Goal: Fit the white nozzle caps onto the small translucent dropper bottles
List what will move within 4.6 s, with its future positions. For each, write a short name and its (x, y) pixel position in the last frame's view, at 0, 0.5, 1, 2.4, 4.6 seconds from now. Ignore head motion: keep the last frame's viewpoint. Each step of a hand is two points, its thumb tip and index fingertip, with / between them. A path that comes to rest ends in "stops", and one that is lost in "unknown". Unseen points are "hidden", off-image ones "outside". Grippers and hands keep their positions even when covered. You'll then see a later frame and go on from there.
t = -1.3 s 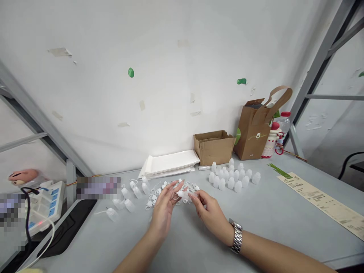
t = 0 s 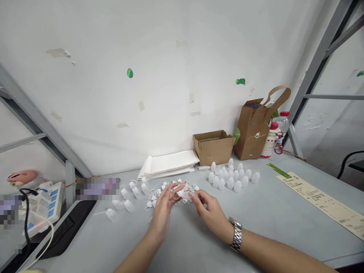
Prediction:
white nozzle cap: (183, 195) (183, 195) (181, 197) (178, 178) hidden
left hand: (171, 187)/(178, 184) (177, 189)/(180, 184) (176, 188)/(181, 185) (194, 221)/(188, 235) (280, 257)/(266, 239)
right hand: (191, 194)/(193, 205) (191, 194)/(195, 207) (185, 203)/(186, 206) (173, 182)/(181, 186) outside

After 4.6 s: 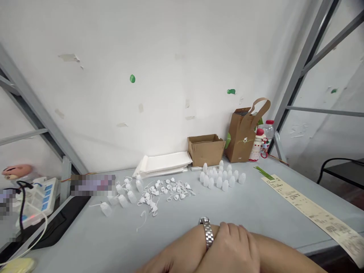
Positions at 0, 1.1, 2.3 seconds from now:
small translucent dropper bottle: hidden (203, 177) (188, 224)
left hand: (253, 243)/(244, 229) (168, 191)/(175, 183) (138, 226)/(134, 224)
right hand: (149, 272)/(128, 272) (206, 175)/(207, 177) (185, 225)/(183, 226)

